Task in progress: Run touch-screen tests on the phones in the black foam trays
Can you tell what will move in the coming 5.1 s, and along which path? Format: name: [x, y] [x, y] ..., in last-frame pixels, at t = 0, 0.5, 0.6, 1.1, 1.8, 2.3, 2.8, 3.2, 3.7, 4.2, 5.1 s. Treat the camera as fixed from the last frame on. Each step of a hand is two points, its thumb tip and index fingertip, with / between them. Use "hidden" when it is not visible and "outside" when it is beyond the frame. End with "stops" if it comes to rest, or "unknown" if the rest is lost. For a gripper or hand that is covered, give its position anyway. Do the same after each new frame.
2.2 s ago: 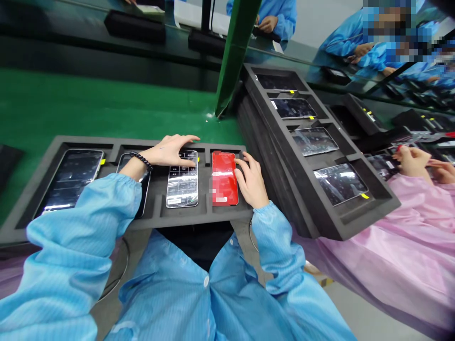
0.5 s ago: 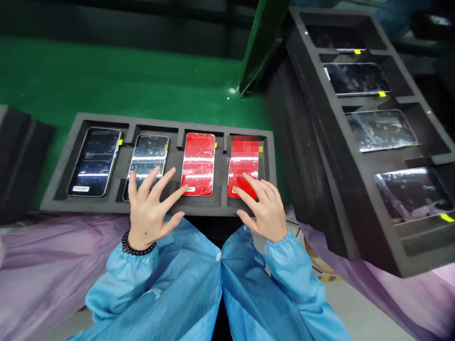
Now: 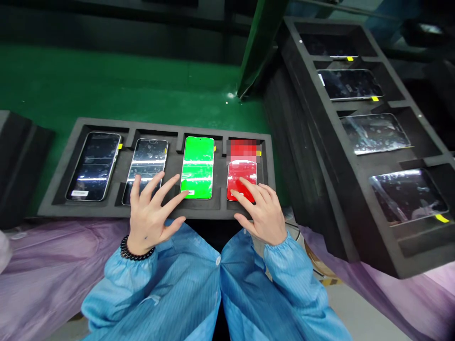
left hand: [185, 217]/[190, 189] [185, 216]/[190, 189] [185, 216]/[190, 188] [184, 217]/[191, 190] [181, 218]/[184, 185] [180, 216]/[183, 186] [180, 214]/[184, 187] [180, 214]/[184, 187] [180, 214]/[184, 187] [180, 215]/[183, 189] [250, 170]/[244, 159]
right hand: [234, 212]/[231, 191] [233, 212]/[230, 192] [233, 212]/[231, 192] [233, 212]/[230, 191] [234, 213]/[233, 187] [233, 214]/[233, 190] [233, 214]/[234, 188] [233, 214]/[233, 187] [233, 214]/[231, 190] [231, 215]/[230, 192] [273, 210]/[274, 194]

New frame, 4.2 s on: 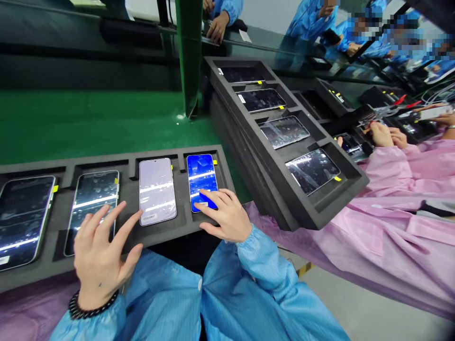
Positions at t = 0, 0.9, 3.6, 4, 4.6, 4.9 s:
smartphone with protective film: [203, 182] [210, 180] [197, 260] [190, 264] [196, 266] [200, 261]
left hand: [142, 241]/[140, 212] [205, 177]/[200, 169] [173, 259]/[177, 273] [158, 267]/[184, 268] [179, 255]/[216, 247] [157, 249]/[199, 226]
right hand: [199, 224]/[194, 202] [233, 207]/[230, 193] [223, 334]/[219, 312] outside/[216, 320] [211, 230]/[183, 232] [210, 218]/[177, 206]

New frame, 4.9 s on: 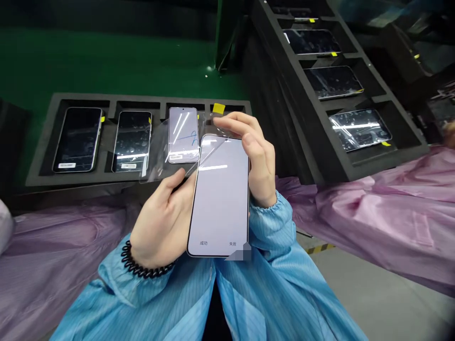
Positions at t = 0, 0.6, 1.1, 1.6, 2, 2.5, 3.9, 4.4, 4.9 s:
smartphone with protective film: [220, 196] [216, 191] [233, 141] stops
smartphone with protective film: [183, 134] [183, 134] [183, 134] [183, 134] [187, 145] [192, 137] hidden hidden [208, 206]
left hand: [190, 167]/[225, 161] [184, 161]/[215, 153] [226, 119]/[246, 120] [191, 111]/[191, 116] [194, 111]/[189, 120] [194, 124]/[193, 123] unknown
right hand: [245, 134]/[212, 127] [272, 119]/[243, 123] [281, 152]/[273, 148] [261, 156]/[251, 154] [261, 156]/[250, 155] [261, 155]/[248, 155] [205, 237]/[209, 231] [197, 197]/[206, 204] [234, 138]/[203, 140]

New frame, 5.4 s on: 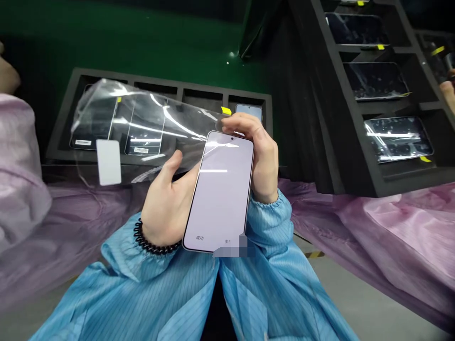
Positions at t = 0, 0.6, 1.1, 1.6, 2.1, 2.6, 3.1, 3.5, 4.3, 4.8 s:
smartphone with protective film: [220, 192] [190, 137] [203, 128] stops
left hand: [181, 149]/[228, 152] [158, 105]/[195, 105] [171, 147]/[180, 121] [192, 175]/[193, 149] [191, 174]/[193, 148] [192, 175]/[193, 148] [191, 177]/[188, 145] [190, 176]/[189, 145] [189, 175]/[186, 144] [174, 171]/[184, 167]
right hand: [246, 131]/[219, 125] [286, 160]/[281, 149] [261, 169]/[252, 159] [245, 170]/[240, 155] [245, 170]/[240, 156] [246, 170]/[241, 156] [245, 171]/[247, 148] [245, 171]/[246, 149] [246, 170]/[252, 145] [263, 167]/[278, 142]

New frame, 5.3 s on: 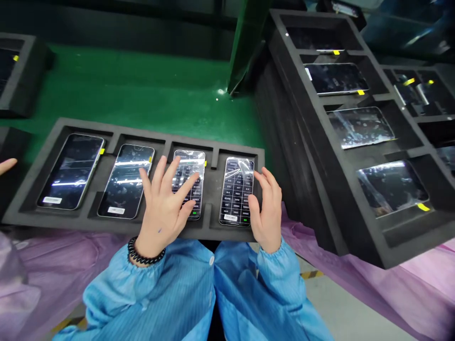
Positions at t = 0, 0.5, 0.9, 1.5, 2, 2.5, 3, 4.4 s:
black foam tray: [158, 184] [158, 181] [158, 181] [158, 181] [167, 170] [176, 166] stops
left hand: [193, 201]/[198, 175] [190, 209]/[199, 182] [188, 210]/[198, 182] [84, 169]/[61, 143] [53, 172]/[54, 166] [93, 187]/[69, 168] [116, 175]/[82, 147] [62, 187]/[77, 165]
right hand: [253, 195]/[255, 174] [265, 203]/[253, 187] [260, 199]/[247, 187] [244, 234]/[232, 214] [248, 179]/[239, 163] [168, 166]/[167, 165] [171, 170]/[156, 170] [143, 162]/[141, 152]

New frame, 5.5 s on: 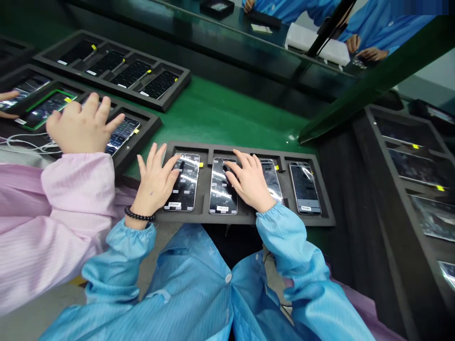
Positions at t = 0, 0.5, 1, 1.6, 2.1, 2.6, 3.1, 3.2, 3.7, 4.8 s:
left hand: [176, 169]/[180, 157] [178, 167]/[180, 157] [185, 167]/[188, 158] [185, 167]/[187, 152] [181, 180]/[188, 167] [176, 181]/[181, 168] [162, 193]/[172, 179] [163, 195]/[172, 181] [178, 195]/[184, 178] [171, 209]/[182, 191]
right hand: [227, 172]/[224, 165] [223, 171]/[222, 160] [234, 171]/[233, 162] [234, 180]/[231, 173] [227, 183]/[223, 174] [235, 184]/[230, 176] [225, 192]/[222, 186] [222, 191]/[218, 184] [217, 191]/[213, 185] [240, 211]/[232, 211]

